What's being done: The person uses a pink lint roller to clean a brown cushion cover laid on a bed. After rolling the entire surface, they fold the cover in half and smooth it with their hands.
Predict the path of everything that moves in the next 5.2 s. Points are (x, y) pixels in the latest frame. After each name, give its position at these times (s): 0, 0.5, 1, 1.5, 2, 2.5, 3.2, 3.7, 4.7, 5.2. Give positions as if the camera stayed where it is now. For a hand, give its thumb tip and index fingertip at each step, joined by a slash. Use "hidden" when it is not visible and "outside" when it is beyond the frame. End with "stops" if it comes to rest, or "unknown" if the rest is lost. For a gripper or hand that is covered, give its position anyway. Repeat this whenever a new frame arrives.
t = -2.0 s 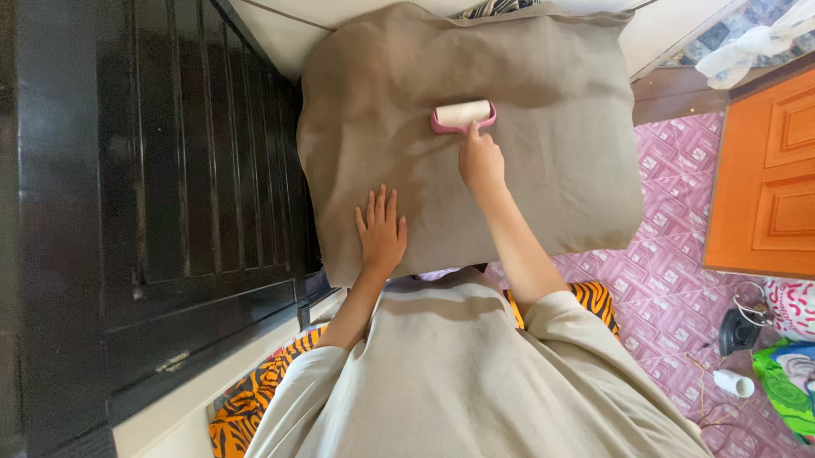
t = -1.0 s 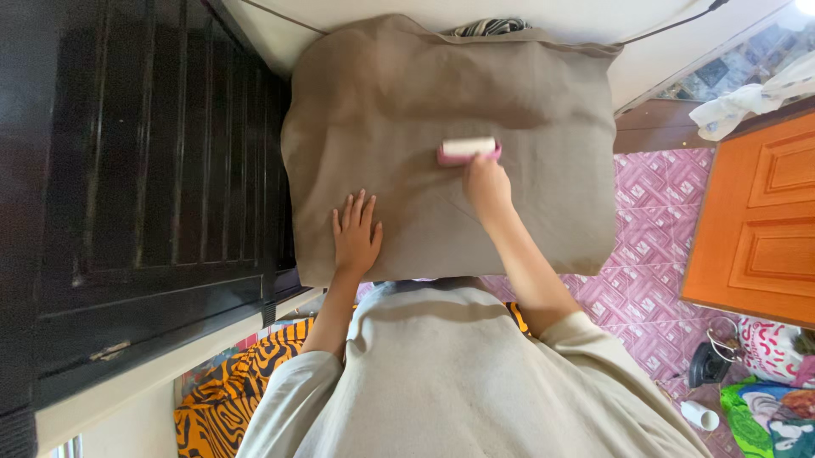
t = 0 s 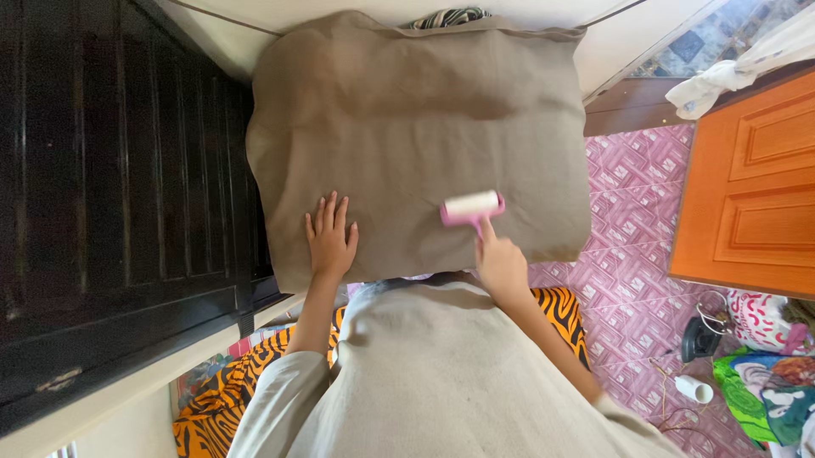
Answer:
pink lint roller: (472, 207) (462, 143) (474, 194) (471, 133) (503, 192) (508, 140) (519, 121) (553, 213) (591, 203) (606, 111)
left hand: (355, 226)/(344, 199) (355, 226)/(345, 199) (352, 224)/(342, 196) (353, 224)/(343, 197) (350, 223)/(340, 196) (352, 226)/(341, 199) (357, 225)/(350, 200) (475, 202)/(469, 170) stops
right hand: (477, 241)/(483, 216) (466, 175)/(472, 150) (478, 218)/(484, 199) (473, 164)/(483, 139) (504, 220)/(513, 200) (510, 168)/(518, 148) (518, 151)/(530, 129) (562, 236)/(561, 219) (602, 215)/(602, 209) (606, 134)/(616, 117)

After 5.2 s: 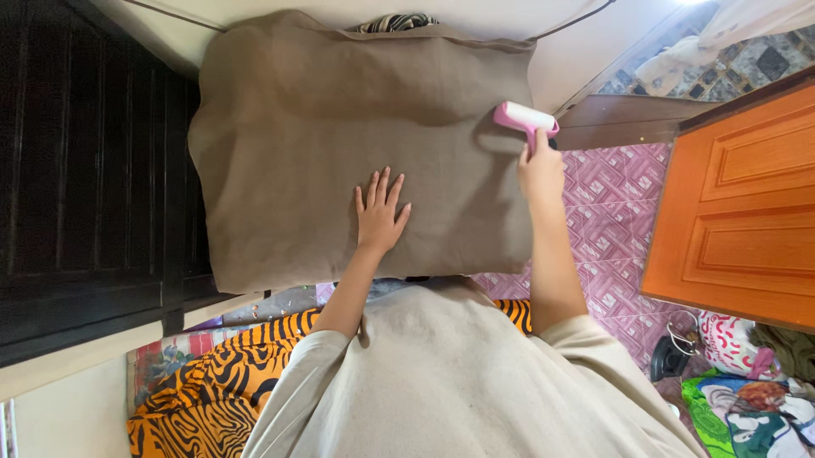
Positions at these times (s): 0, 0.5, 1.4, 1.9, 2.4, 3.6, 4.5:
pink lint roller: (527, 120) (513, 208) (464, 210) (447, 126) (430, 211) (381, 146) (357, 165)
left hand: (408, 207)/(400, 176) (408, 206)/(400, 175) (405, 207)/(395, 175) (402, 209)/(393, 177) (360, 227)/(344, 194) (246, 234)/(226, 208) (246, 231)/(228, 206)
right hand: (526, 143)/(538, 125) (518, 232)/(524, 210) (468, 229)/(471, 215) (446, 152)/(454, 132) (436, 233)/(439, 214) (379, 172)/(387, 149) (356, 185)/(365, 170)

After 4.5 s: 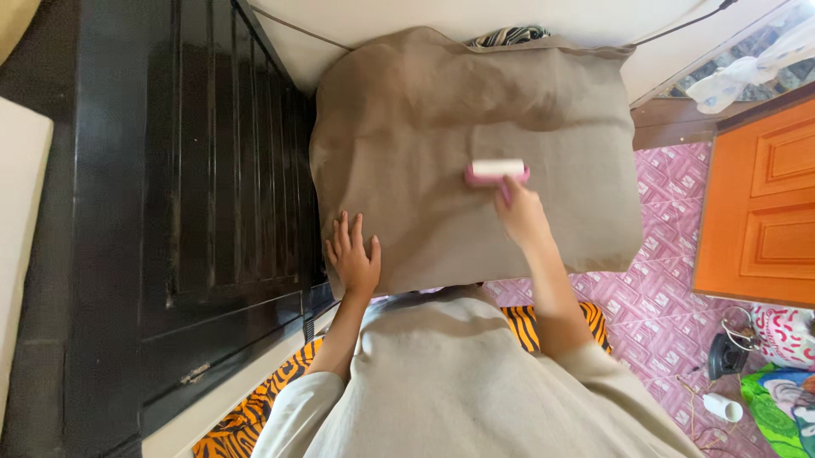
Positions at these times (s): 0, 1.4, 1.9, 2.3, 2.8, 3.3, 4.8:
pink lint roller: (498, 172) (471, 167) (449, 159) (443, 171) (437, 173) (434, 196) (464, 257)
right hand: (500, 191)/(504, 176) (470, 190)/(473, 169) (450, 179)/(453, 161) (448, 194)/(449, 171) (436, 192)/(436, 176) (444, 234)/(442, 211) (482, 258)/(501, 261)

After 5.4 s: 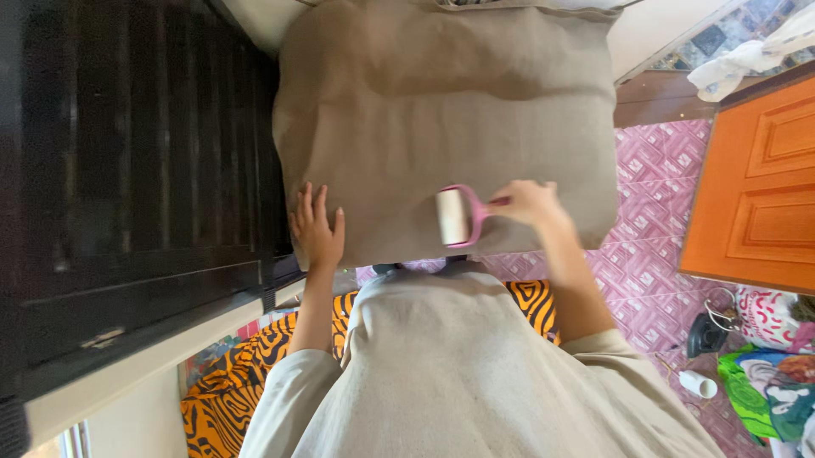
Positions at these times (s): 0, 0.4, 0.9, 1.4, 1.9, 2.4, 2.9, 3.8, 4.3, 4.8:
pink lint roller: (457, 218) (533, 214) (439, 224) (582, 205) (467, 174) (568, 191) (497, 193) (471, 200) (450, 112) (441, 200)
left hand: (340, 211)/(323, 187) (333, 210)/(318, 188) (403, 208)/(394, 182) (397, 208)/(384, 179) (401, 202)/(387, 174) (397, 204)/(380, 175) (400, 206)/(383, 175) (347, 203)/(325, 175) stops
right hand: (485, 215)/(495, 205) (560, 213)/(571, 206) (464, 222)/(475, 216) (610, 206)/(627, 203) (488, 174)/(504, 186) (593, 194)/(606, 190) (512, 220)/(505, 201) (478, 211)/(479, 214) (447, 143)/(459, 115) (445, 218)/(447, 212)

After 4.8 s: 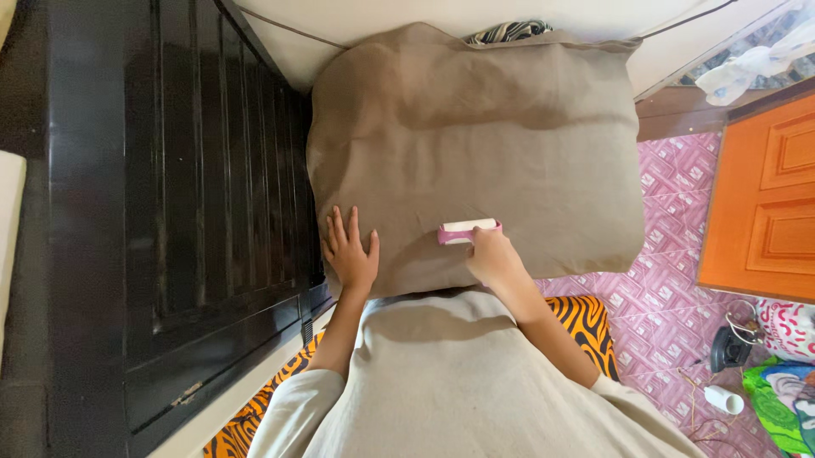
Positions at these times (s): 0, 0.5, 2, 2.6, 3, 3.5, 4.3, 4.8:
pink lint roller: (470, 230) (454, 135) (534, 211) (564, 200) (590, 157) (618, 223) (635, 187) (645, 141)
left hand: (375, 233)/(353, 208) (375, 234)/(353, 208) (450, 237)/(442, 206) (461, 239)/(446, 207) (463, 239)/(449, 207) (444, 240)/(421, 214) (443, 246)/(420, 221) (446, 247)/(423, 222)
right hand: (474, 247)/(476, 241) (449, 169)/(463, 143) (537, 224)/(539, 221) (568, 213)/(571, 214) (590, 182)/(597, 163) (621, 237)/(625, 235) (634, 205)/(641, 203) (638, 165)/(649, 150)

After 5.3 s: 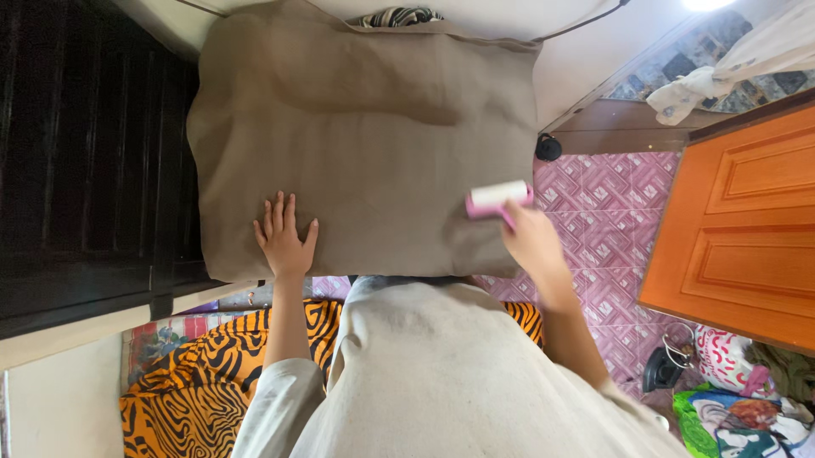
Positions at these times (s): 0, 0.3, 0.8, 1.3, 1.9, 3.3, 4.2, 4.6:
pink lint roller: (499, 198) (488, 235) (418, 245) (493, 237) (462, 149) (517, 164) (507, 243) (376, 244)
right hand: (504, 223)/(508, 203) (514, 254)/(518, 235) (442, 245)/(445, 233) (525, 264)/(521, 229) (466, 179)/(480, 154) (521, 175)/(526, 181) (535, 263)/(545, 259) (397, 245)/(416, 235)

